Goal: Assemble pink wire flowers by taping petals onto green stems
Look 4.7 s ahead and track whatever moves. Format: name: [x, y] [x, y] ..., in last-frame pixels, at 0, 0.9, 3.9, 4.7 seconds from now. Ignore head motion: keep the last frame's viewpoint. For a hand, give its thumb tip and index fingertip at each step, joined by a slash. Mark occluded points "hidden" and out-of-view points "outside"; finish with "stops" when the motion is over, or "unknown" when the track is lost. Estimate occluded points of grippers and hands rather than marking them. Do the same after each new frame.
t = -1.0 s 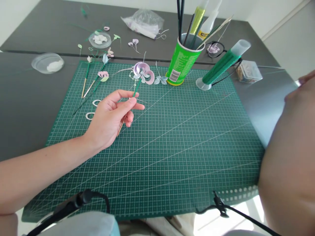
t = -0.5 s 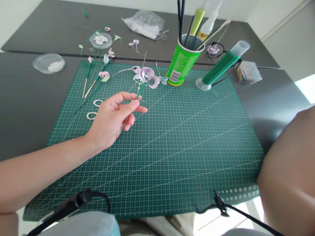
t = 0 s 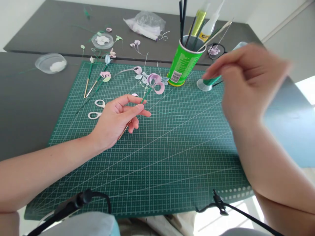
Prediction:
pink wire flower with green stem and white beads: [146, 92] [150, 99] stops
left hand: [147, 106]/[143, 105] [150, 112]/[147, 110] stops
right hand: [209, 82]/[193, 86] [153, 120]/[145, 109] [225, 84]/[216, 97] [158, 113]/[152, 115]

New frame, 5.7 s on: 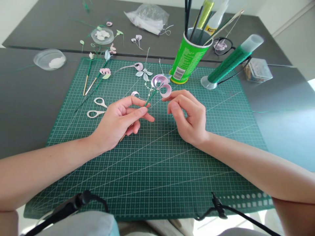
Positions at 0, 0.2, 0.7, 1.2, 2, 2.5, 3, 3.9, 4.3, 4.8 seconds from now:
pink wire flower with green stem and white beads: [151, 96] [151, 96] [151, 97] [153, 99] [167, 145] [168, 130] [154, 102] [163, 121] [165, 132] [167, 135]
left hand: [151, 109]/[147, 108] [150, 110]/[146, 109] [151, 111]/[146, 109] [150, 112]/[146, 110] [157, 151]/[154, 154] [155, 134]/[153, 137] [146, 112]/[142, 114] [155, 125]/[152, 130] [154, 134]/[154, 139] [155, 135]/[155, 139]
right hand: [173, 103]/[171, 116] [187, 99]/[179, 108] [154, 119]/[147, 107] [160, 121]/[154, 124] [167, 112]/[158, 112] [166, 111]/[161, 111] [164, 116]/[161, 118] [167, 152]/[158, 152] [171, 128]/[158, 129] [164, 115]/[157, 114]

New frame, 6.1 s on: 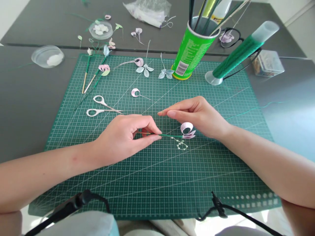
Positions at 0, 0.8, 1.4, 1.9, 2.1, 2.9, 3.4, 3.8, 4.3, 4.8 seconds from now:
pink wire flower with green stem and white beads: [171, 136] [165, 113] [157, 102] [158, 102] [158, 102] [158, 101] [167, 136] [169, 147] [174, 144] [160, 105]
left hand: [158, 137]/[156, 138] [157, 122]/[156, 120] [153, 111]/[150, 112] [155, 111]/[150, 112] [155, 111]/[150, 112] [156, 112]/[151, 112] [160, 143]/[155, 147] [159, 150]/[157, 154] [163, 149]/[157, 150] [152, 117]/[147, 121]
right hand: [164, 115]/[158, 116] [162, 121]/[159, 125] [170, 103]/[167, 112] [172, 108]/[172, 106] [177, 104]/[185, 104] [164, 124]/[161, 122] [174, 149]/[163, 148] [169, 125]/[159, 122] [164, 115]/[157, 114] [165, 127]/[160, 129]

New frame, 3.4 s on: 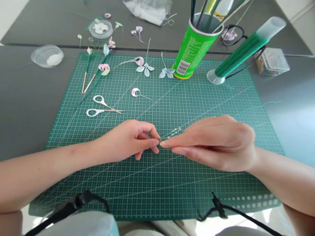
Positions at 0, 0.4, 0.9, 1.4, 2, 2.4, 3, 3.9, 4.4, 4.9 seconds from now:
pink wire flower with green stem and white beads: [167, 138] [169, 149] [174, 146] [160, 106] [155, 101] [163, 115] [174, 150] [175, 139] [160, 105] [156, 102]
left hand: [159, 145]/[155, 149] [159, 152]/[157, 157] [163, 152]/[156, 153] [151, 118]/[146, 123] [150, 113]/[148, 112] [156, 125]/[152, 125] [162, 153]/[160, 155] [158, 142]/[155, 144] [153, 116]/[151, 114] [151, 114]/[151, 115]
right hand: [174, 153]/[162, 152] [168, 127]/[158, 124] [164, 116]/[157, 115] [165, 129]/[160, 131] [170, 142]/[166, 145] [182, 155]/[170, 158] [172, 128]/[163, 125] [164, 116]/[161, 121] [165, 117]/[166, 124] [184, 92]/[183, 94]

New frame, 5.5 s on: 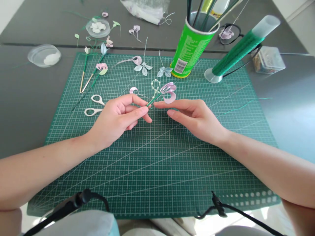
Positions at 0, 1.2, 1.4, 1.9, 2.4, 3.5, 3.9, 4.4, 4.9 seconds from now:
pink wire flower with green stem and white beads: [154, 99] [156, 99] [156, 100] [154, 98] [164, 129] [168, 126] [157, 103] stops
left hand: [149, 110]/[148, 110] [152, 112]/[149, 111] [152, 112]/[148, 111] [149, 109]/[148, 109] [155, 135]/[154, 139] [155, 132]/[154, 135] [147, 114]/[146, 117] [149, 112]/[147, 110] [149, 113]/[148, 111]
right hand: [166, 113]/[153, 109] [162, 116]/[158, 114] [163, 125]/[145, 107] [163, 126]/[154, 119] [173, 128]/[156, 128] [162, 114]/[155, 119] [163, 117]/[156, 124] [163, 127]/[159, 134] [162, 128]/[160, 135]

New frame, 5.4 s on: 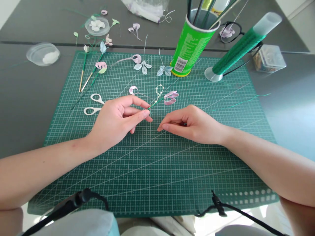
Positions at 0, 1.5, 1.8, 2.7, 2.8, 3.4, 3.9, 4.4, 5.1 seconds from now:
pink wire flower with green stem and white beads: [156, 102] [165, 131] [168, 136] [171, 138] [171, 137] [158, 102] [151, 95] stops
left hand: [150, 112]/[148, 111] [155, 137]/[156, 140] [154, 140]/[157, 142] [157, 141]/[155, 143] [157, 140]/[156, 142] [150, 113]/[148, 110] [147, 109]/[147, 106] stops
right hand: [162, 127]/[159, 134] [168, 131]/[159, 136] [166, 121]/[159, 122] [162, 115]/[157, 118] [163, 116]/[156, 119] [160, 124]/[158, 130] [164, 111]/[159, 114] [166, 112]/[155, 99] [162, 119]/[150, 115]

